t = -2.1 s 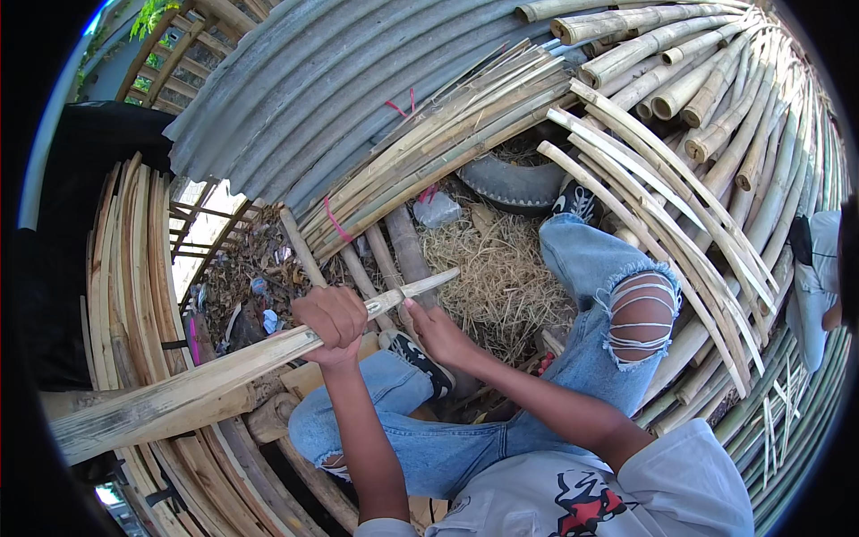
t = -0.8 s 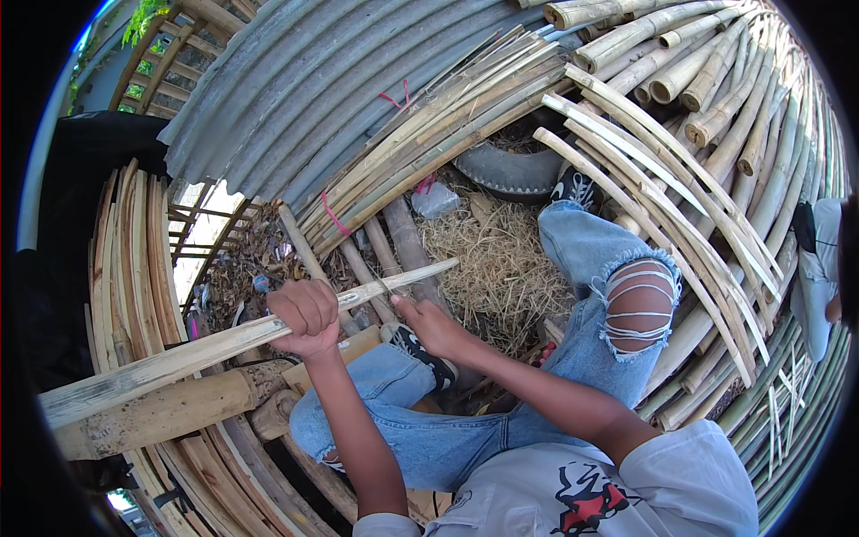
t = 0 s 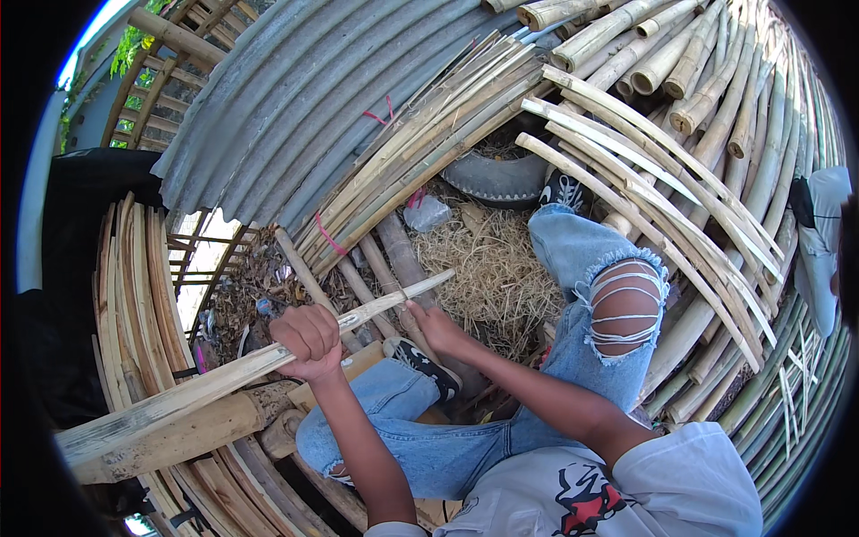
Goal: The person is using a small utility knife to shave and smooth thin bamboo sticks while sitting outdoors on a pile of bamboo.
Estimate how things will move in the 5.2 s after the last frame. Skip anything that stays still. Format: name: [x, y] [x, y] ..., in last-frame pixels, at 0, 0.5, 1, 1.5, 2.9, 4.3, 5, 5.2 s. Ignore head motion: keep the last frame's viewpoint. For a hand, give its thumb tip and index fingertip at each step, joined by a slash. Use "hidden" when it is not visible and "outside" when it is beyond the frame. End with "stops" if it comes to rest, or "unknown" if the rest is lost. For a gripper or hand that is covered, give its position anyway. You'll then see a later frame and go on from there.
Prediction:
pointed bamboo strip: [262, 361] [259, 367] [253, 358] hidden [245, 353] [289, 297] [291, 298] [280, 302]
small pink-handled knife: [405, 299] [387, 312] [411, 296] [394, 301] [391, 306] [391, 285] [446, 274] [395, 289]
left hand: [270, 364]/[300, 361] [263, 372]/[304, 365] [253, 383]/[304, 355] unknown
right hand: [406, 303]/[423, 334] [396, 313]/[415, 344] [415, 296]/[432, 331] [398, 304]/[418, 334] [403, 308]/[413, 329] [396, 288]/[412, 318] [447, 274]/[458, 297] [403, 286]/[420, 314]

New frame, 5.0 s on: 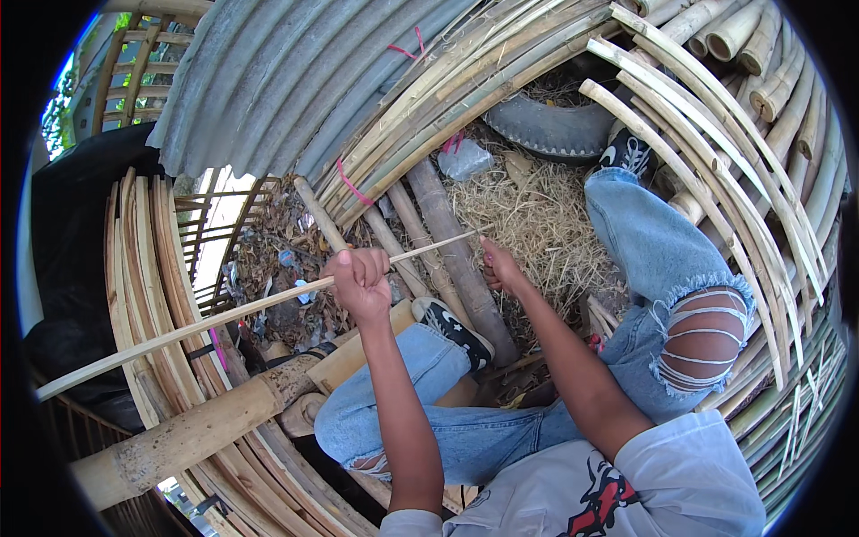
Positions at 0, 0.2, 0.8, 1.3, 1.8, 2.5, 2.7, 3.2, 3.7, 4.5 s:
pointed bamboo strip: [295, 291] [283, 294] [289, 293] [295, 291] [290, 301] [287, 298] [290, 291] [293, 291] [289, 283] [285, 270]
small pink-handled knife: [481, 238] [422, 260] [432, 254] [462, 243] [424, 255] [419, 262] [461, 245] [474, 243] [428, 253] [492, 248]
left hand: [336, 251]/[357, 285] [314, 260]/[335, 291] [340, 255]/[355, 288] [342, 252]/[358, 286] [340, 263]/[355, 294] [333, 258]/[349, 292] [334, 248]/[352, 282] [360, 245]/[372, 280] [331, 246]/[350, 281] [361, 232]/[372, 268]
right hand: [482, 236]/[493, 265] [432, 257]/[450, 289] [434, 258]/[449, 292] [464, 247]/[473, 278] [430, 262]/[441, 294] [424, 272]/[435, 299] [461, 250]/[464, 278] [476, 252]/[476, 284] [430, 262]/[438, 291] [488, 244]/[493, 269]

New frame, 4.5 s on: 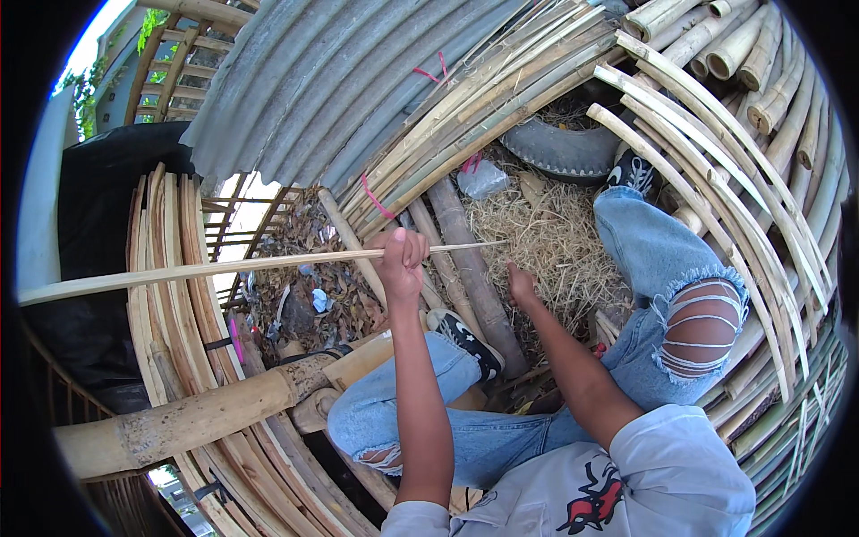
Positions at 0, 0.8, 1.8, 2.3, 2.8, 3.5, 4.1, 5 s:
pointed bamboo strip: [322, 256] [253, 298] [241, 300] [234, 304] [269, 311] [280, 296] stops
small pink-handled knife: [510, 262] [475, 239] [458, 255] [401, 263] [398, 272] [401, 273] [401, 272] [389, 278]
left hand: [396, 228]/[402, 262] [280, 263]/[303, 299] [253, 272]/[280, 303] [245, 276]/[270, 303] [310, 277]/[329, 286] [299, 268]/[324, 292] stops
right hand: [506, 257]/[510, 282] [477, 243]/[485, 272] [454, 257]/[463, 281] [403, 262]/[420, 283] [401, 275]/[415, 295] [408, 274]/[420, 298] [411, 272]/[421, 300] [401, 277]/[410, 301]

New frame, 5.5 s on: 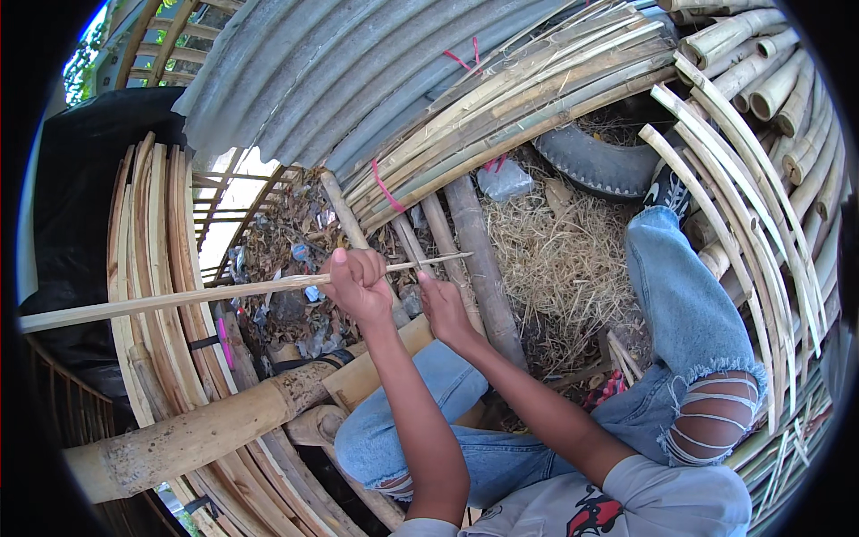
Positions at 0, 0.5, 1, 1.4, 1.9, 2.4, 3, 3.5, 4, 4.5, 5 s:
pointed bamboo strip: [293, 282] [285, 297] [288, 297] [289, 297] [286, 302] [281, 299] [276, 297] [279, 300] [270, 303] [261, 315] [268, 305]
small pink-handled knife: [419, 270] [405, 274] [402, 285] [420, 278] [423, 278] [414, 274] [451, 262] [397, 279] [388, 281] [395, 282] [415, 274]
left hand: [332, 252]/[353, 285] [312, 269]/[338, 297] [318, 265]/[341, 297] [319, 269]/[347, 297] [311, 274]/[338, 301] unknown
right hand: [426, 275]/[431, 304] [414, 275]/[423, 301] [416, 285]/[424, 313] [430, 281]/[437, 312] [433, 282]/[439, 309] [423, 278]/[431, 301] [453, 268]/[455, 292] [407, 282]/[418, 309] [396, 283]/[408, 311] [405, 284]/[416, 308] [419, 275]/[428, 299]

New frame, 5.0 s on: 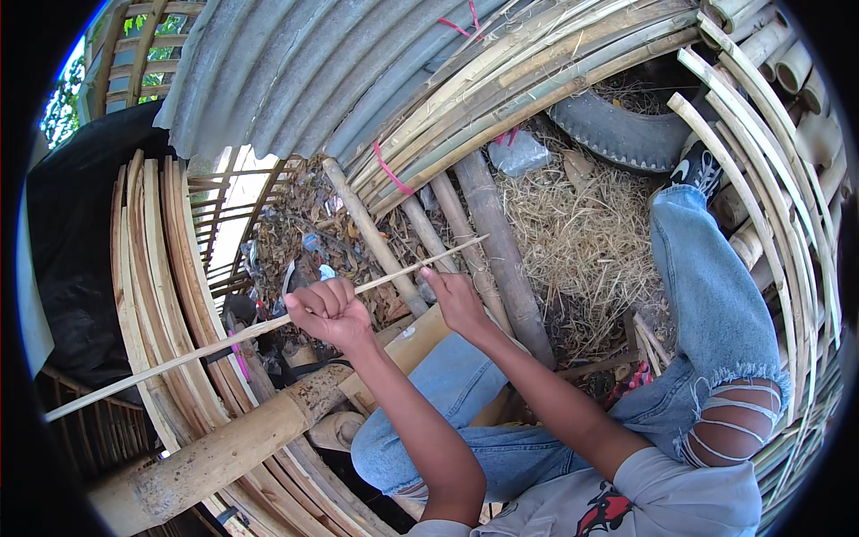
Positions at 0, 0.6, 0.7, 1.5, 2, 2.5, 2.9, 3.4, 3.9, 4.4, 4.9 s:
pointed bamboo strip: [266, 326] [262, 332] [259, 327] [271, 322] [276, 309] [275, 309] [263, 316] [265, 331] [269, 322] [262, 315] [265, 313]
small pink-handled knife: [423, 267] [439, 266] [431, 261] [505, 249] [479, 246] [494, 252] [494, 253] [464, 257] [495, 252] [490, 250] [496, 255]
left hand: [281, 298]/[319, 317] [279, 303]/[318, 321] [276, 301]/[315, 319] [296, 290]/[334, 311] [305, 271]/[340, 299] [298, 272]/[333, 300] [282, 287]/[318, 311] [280, 309]/[314, 325] [293, 300]/[322, 319] [283, 290]/[317, 313] [280, 286]/[315, 309]
right hand: [427, 269]/[439, 292] [438, 270]/[445, 288] [432, 269]/[439, 289] [500, 250]/[503, 273] [485, 251]/[487, 275] [495, 252]/[500, 270] [494, 257]/[499, 269] [471, 260]/[475, 281] [494, 253]/[499, 273] stops

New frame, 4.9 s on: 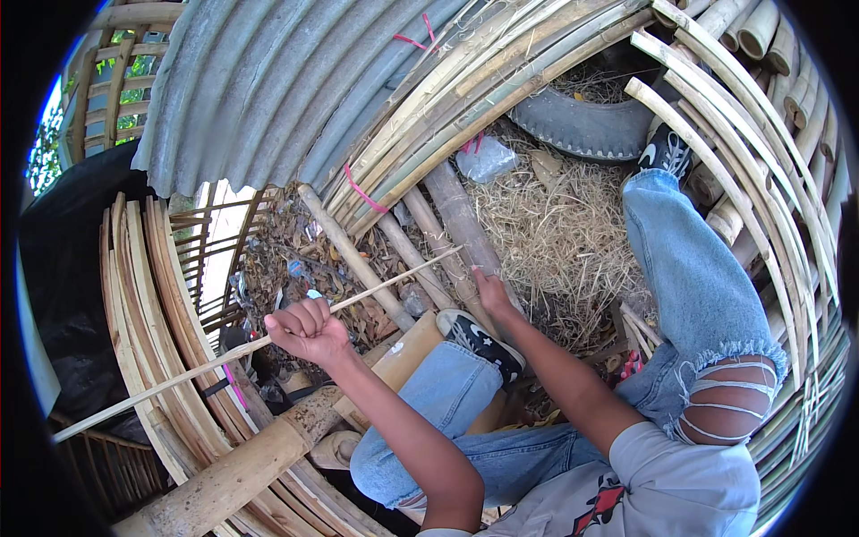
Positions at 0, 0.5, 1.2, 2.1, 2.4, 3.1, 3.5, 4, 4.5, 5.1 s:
pointed bamboo strip: [250, 346] [246, 354] [249, 348] [247, 349] [247, 349] [246, 348] [248, 345] [242, 345] [258, 339] [290, 275]
small pink-handled knife: [472, 264] [436, 274] [460, 259] [476, 265] [463, 263] [462, 275] [458, 269] [492, 259] [526, 234] [492, 260]
right hand: [472, 267]/[477, 287] [441, 280]/[449, 297] [455, 263]/[463, 282] [476, 268]/[480, 288] [465, 268]/[473, 286] [461, 279]/[462, 295] [465, 273]/[472, 292] [489, 265]/[494, 282] [522, 236]/[527, 261] [484, 277]/[506, 282]

